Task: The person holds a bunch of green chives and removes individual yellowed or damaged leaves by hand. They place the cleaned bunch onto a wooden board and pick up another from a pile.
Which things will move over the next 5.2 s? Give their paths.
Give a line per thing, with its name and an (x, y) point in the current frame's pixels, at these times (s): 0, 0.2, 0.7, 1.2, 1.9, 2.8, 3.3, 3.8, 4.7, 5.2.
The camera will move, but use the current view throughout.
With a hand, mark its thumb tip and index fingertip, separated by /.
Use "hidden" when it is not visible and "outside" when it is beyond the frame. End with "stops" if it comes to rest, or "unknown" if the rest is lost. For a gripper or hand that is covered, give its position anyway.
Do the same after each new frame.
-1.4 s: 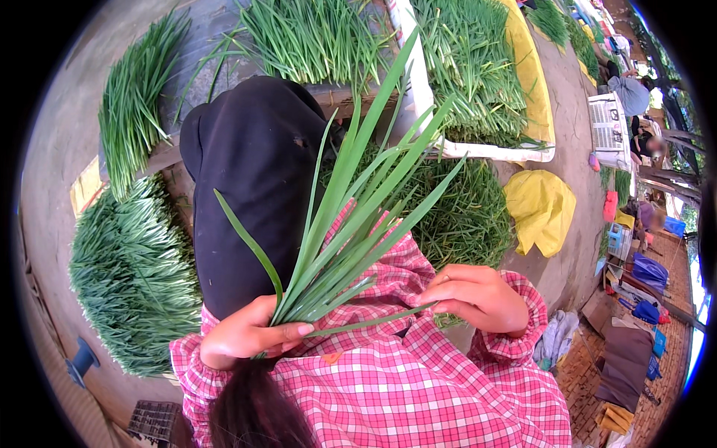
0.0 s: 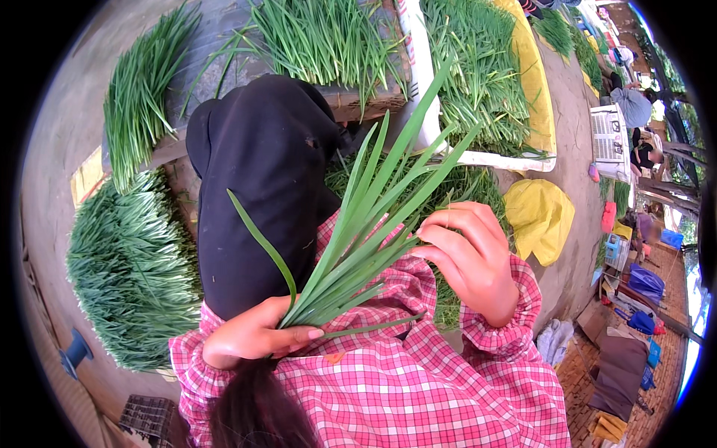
bunch of green chives: (356, 246) (356, 247) (355, 247) (356, 247) (358, 252) (365, 246) (365, 248) (357, 246) (358, 232) (362, 255)
left hand: (320, 337)/(328, 328) (321, 336)/(329, 327) (319, 334)/(325, 325) (318, 335)/(327, 329) (321, 339)/(332, 328) (324, 340)/(337, 326) (322, 338)/(337, 327) (314, 338)/(328, 331) (312, 336)/(326, 337) (333, 343)/(326, 348)
right hand: (422, 253)/(428, 231) (417, 252)/(421, 231) (421, 260)/(415, 242) (427, 264)/(418, 255) (426, 212)/(410, 203) (415, 261)/(394, 249) (414, 266)/(405, 256) (532, 273)/(525, 268) (449, 295)/(460, 284) (411, 295)/(401, 283)

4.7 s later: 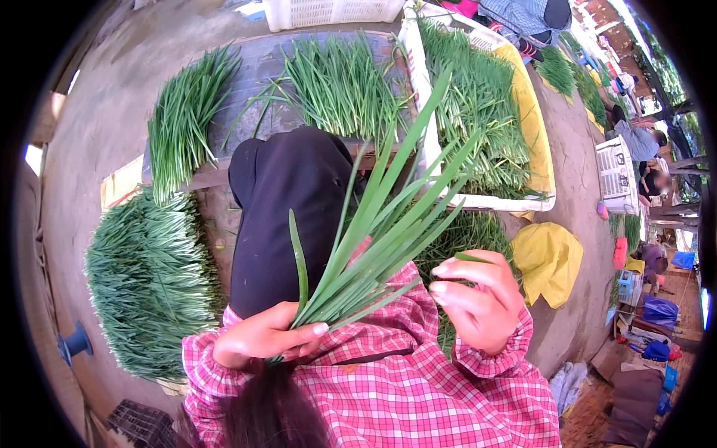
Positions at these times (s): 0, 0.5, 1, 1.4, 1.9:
bunch of green chives: (367, 249) (369, 261) (361, 262) (372, 254) (406, 274)
left hand: (323, 329)/(334, 335) (340, 336)/(333, 343) (340, 331)/(340, 334) (343, 322)/(353, 320) (354, 330)/(359, 310)
right hand: (435, 291)/(439, 275) (404, 291)/(395, 276) (396, 294)/(386, 279) (396, 304)/(383, 293) (537, 232)/(546, 219)

